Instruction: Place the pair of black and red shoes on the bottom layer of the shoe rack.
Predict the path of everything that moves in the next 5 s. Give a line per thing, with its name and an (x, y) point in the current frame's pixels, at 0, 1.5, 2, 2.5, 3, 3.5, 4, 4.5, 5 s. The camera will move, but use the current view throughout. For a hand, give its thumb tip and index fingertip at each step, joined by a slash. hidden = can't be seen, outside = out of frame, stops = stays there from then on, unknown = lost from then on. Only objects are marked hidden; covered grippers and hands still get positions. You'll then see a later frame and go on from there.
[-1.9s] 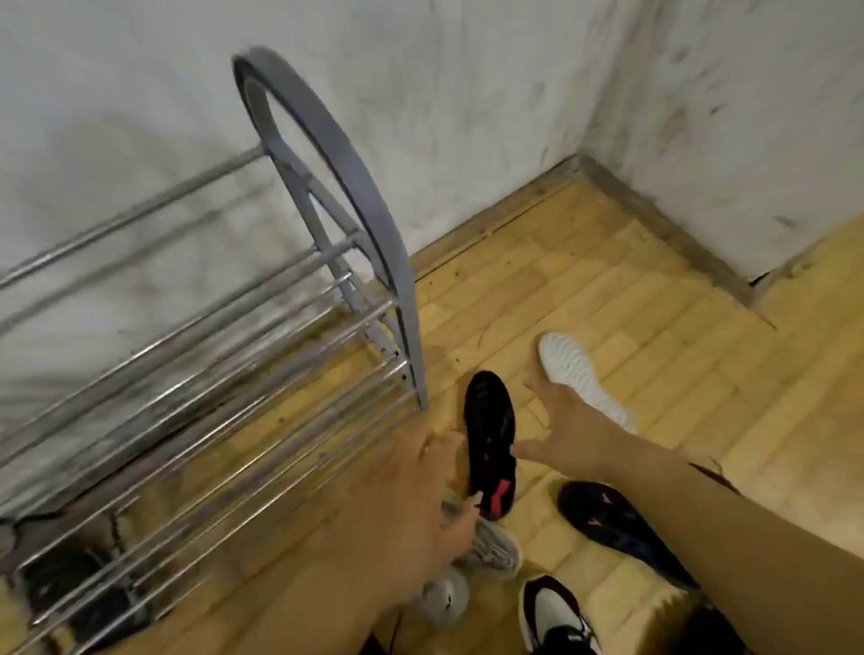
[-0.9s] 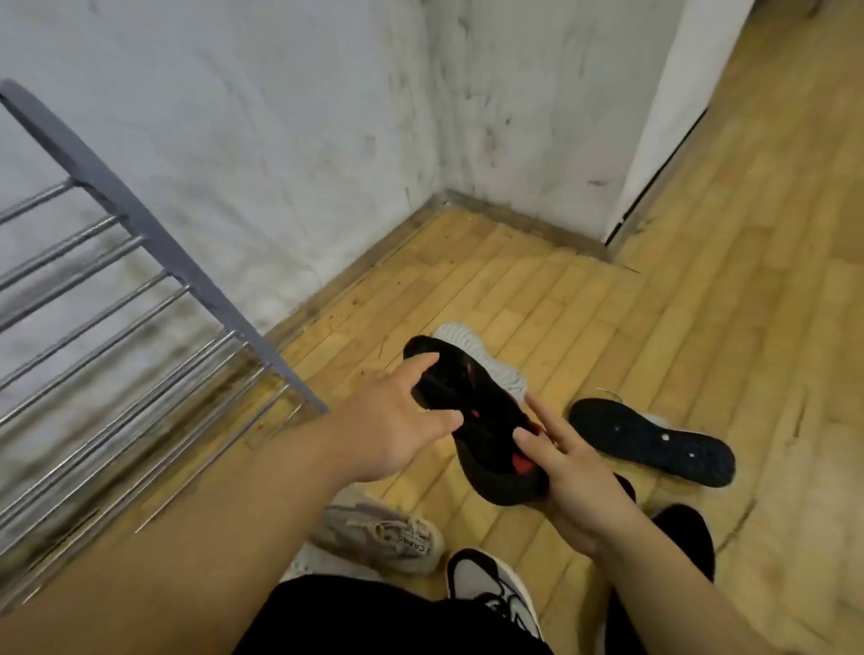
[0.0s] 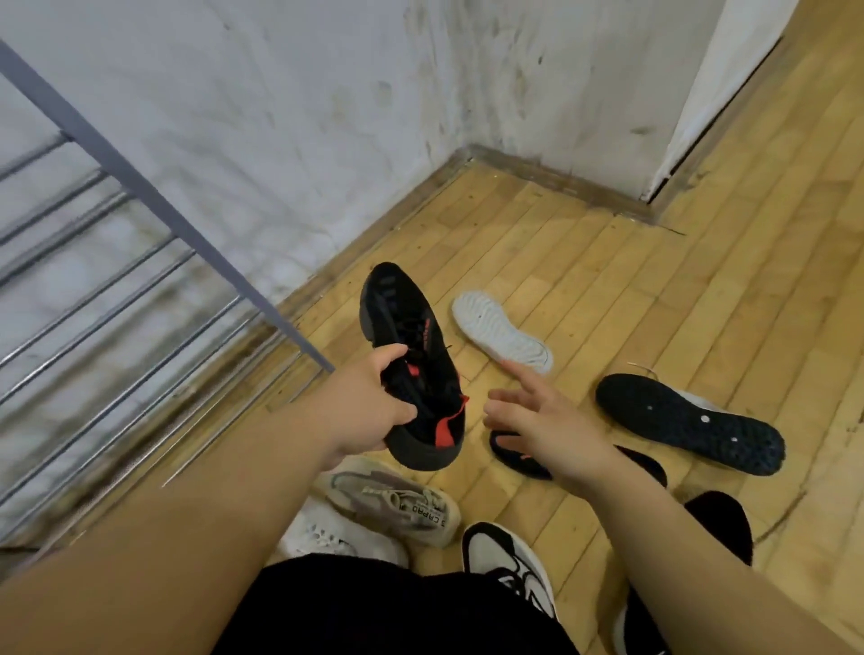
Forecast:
black shoe with red heel strap: (412, 365) outside outside outside outside outside outside outside hidden
left hand: (415, 407)/(409, 340) outside outside outside outside outside outside outside outside
right hand: (481, 403)/(492, 358) outside outside outside outside outside outside outside outside

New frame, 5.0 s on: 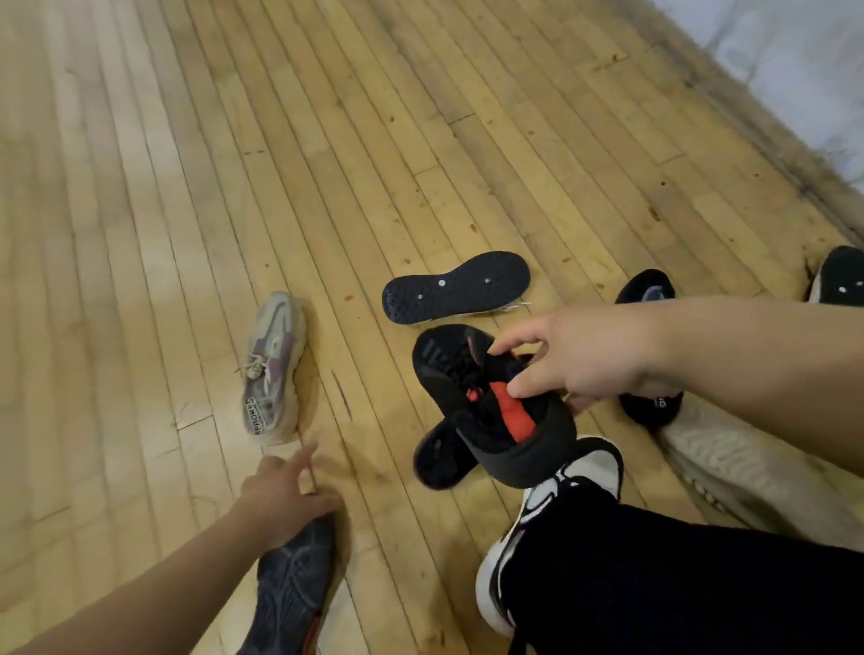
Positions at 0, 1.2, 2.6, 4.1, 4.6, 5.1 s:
black shoe with red heel strap: (489, 405) (555, 397) hidden hidden hidden hidden
black shoe with red heel strap: (292, 583) (372, 412) hidden hidden hidden hidden
left hand: (342, 499)/(313, 441) (383, 399)/(358, 346) unknown
right hand: (510, 386)/(485, 351) (564, 382)/(561, 344) unknown

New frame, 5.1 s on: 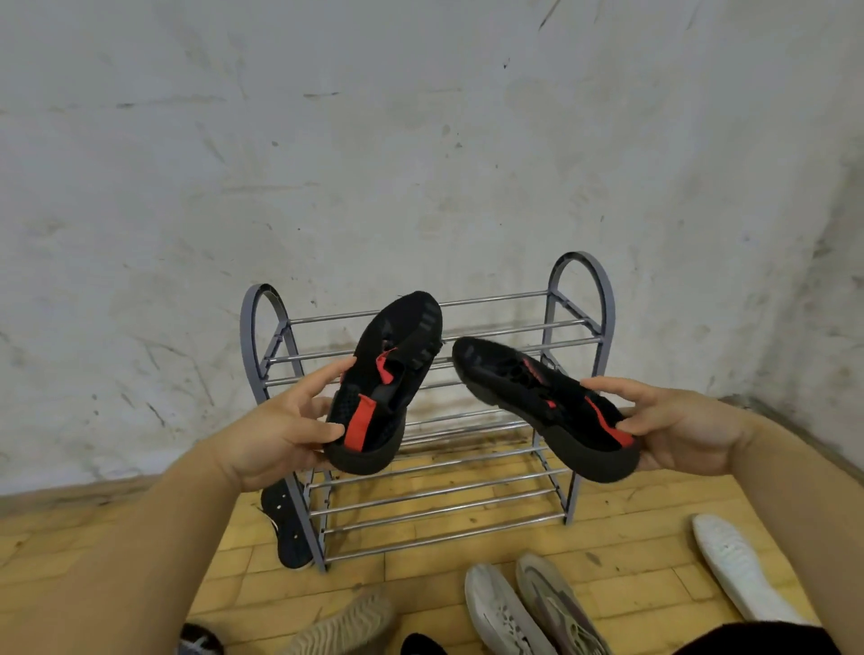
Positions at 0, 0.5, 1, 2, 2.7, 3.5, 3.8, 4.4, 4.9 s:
black shoe with red heel strap: (544, 408) (551, 549) (508, 560) (402, 511) (397, 511) (383, 505) (384, 503) stops
black shoe with red heel strap: (383, 382) (413, 494) (364, 567) (344, 533) (345, 513) stops
left hand: (350, 436)/(361, 364) (361, 526)/(404, 461) (317, 576)/(367, 531) (342, 593)/(332, 551) (337, 559)/(326, 534) stops
right hand: (615, 438)/(578, 388) (612, 537)/(560, 514) (542, 554)/(505, 529) (393, 567)/(410, 518) (393, 559)/(406, 515) (374, 549)/(387, 513) (380, 545)/(397, 512) (369, 537)/(394, 498) (365, 541)/(387, 496)

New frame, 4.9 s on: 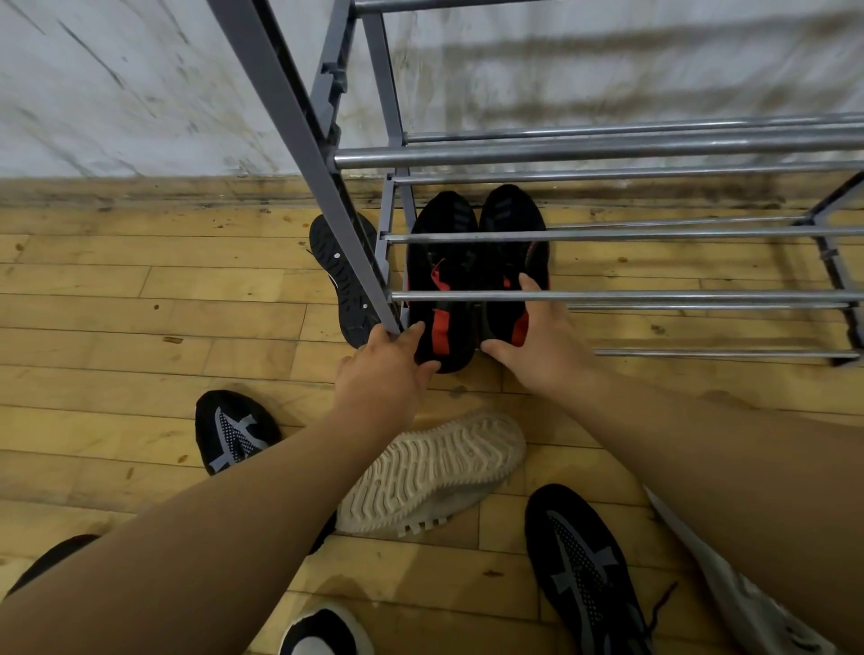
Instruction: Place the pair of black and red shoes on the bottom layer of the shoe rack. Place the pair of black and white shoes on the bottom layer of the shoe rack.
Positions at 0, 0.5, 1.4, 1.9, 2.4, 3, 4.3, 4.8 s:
black shoe with red heel strap: (513, 270) (512, 311) stops
black and white patterned shoe: (244, 447) (244, 447) (244, 447) (244, 447) (244, 447) (255, 467) (392, 446) (474, 204)
black and white patterned shoe: (589, 578) (589, 578) (576, 511) (465, 464) (408, 482) (427, 476) (649, 417) (595, 240)
left hand: (434, 357)/(414, 315) (461, 439)/(426, 365) (448, 496)/(447, 416) (452, 501)/(437, 417) (385, 497)/(371, 440) (323, 517)/(272, 459) outside/(384, 400) (553, 319)/(464, 179)
right hand: (484, 339)/(525, 270) (528, 427)/(560, 355) (578, 399)/(578, 369) (522, 363)/(519, 336) (427, 481)/(437, 408) (426, 504)/(435, 410) (781, 471)/(703, 344) (634, 244)/(615, 197)

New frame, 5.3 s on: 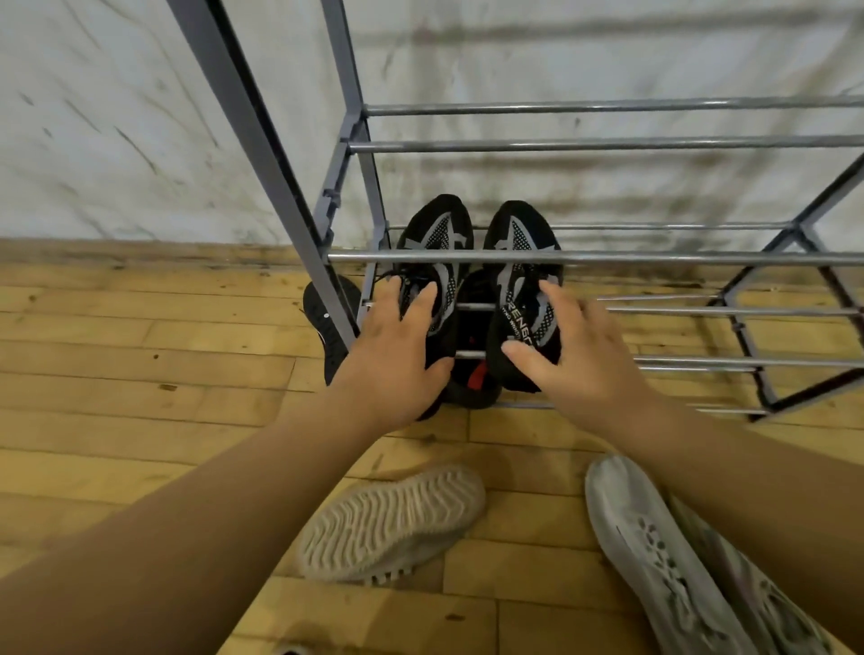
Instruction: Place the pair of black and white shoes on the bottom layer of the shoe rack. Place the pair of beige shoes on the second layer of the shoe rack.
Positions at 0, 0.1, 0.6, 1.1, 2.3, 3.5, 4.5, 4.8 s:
black and white patterned shoe: (431, 286) (430, 286) (423, 288) (413, 285) (417, 296) stops
black and white patterned shoe: (522, 296) (522, 296) (520, 294) (488, 286) (496, 287) stops
beige shoe with yellow-green stripe: (391, 524) (391, 524) (391, 524) (391, 524) (391, 507) outside outside outside
left hand: (450, 354)/(427, 274) (448, 354)/(425, 280) (415, 363)/(391, 304) (412, 360)/(391, 309) (317, 507)/(296, 454) (822, 626)/(769, 405) outside outside
right hand: (507, 342)/(544, 281) (495, 369)/(529, 290) (495, 370)/(521, 287) (456, 352)/(487, 275) (459, 491)/(461, 444) outside outside outside

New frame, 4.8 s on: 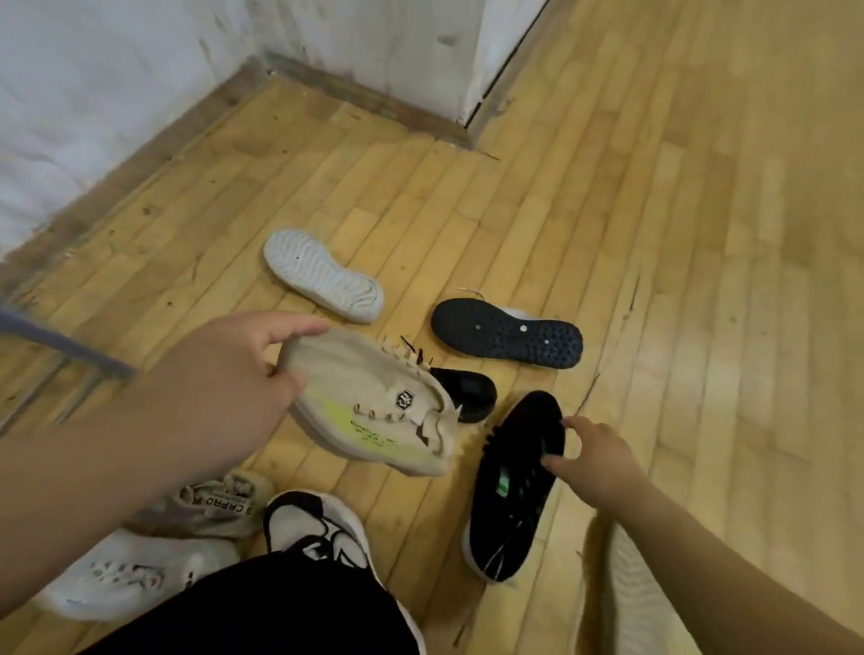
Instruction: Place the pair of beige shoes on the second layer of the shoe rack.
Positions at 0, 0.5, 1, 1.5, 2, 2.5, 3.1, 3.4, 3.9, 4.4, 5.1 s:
beige shoe with yellow-green stripe: (371, 401) (433, 436) (392, 414) (352, 400) hidden hidden hidden hidden hidden hidden hidden
beige shoe with yellow-green stripe: (636, 594) (644, 604) (593, 498) (582, 497) hidden hidden hidden hidden hidden hidden hidden
left hand: (303, 365)/(336, 322) (355, 400)/(398, 342) (312, 393)/(353, 336) (268, 375)/(309, 321) unknown
right hand: (538, 457)/(563, 421) (605, 534)/(621, 485) (620, 421)/(618, 403) (564, 442)/(563, 390) outside unknown

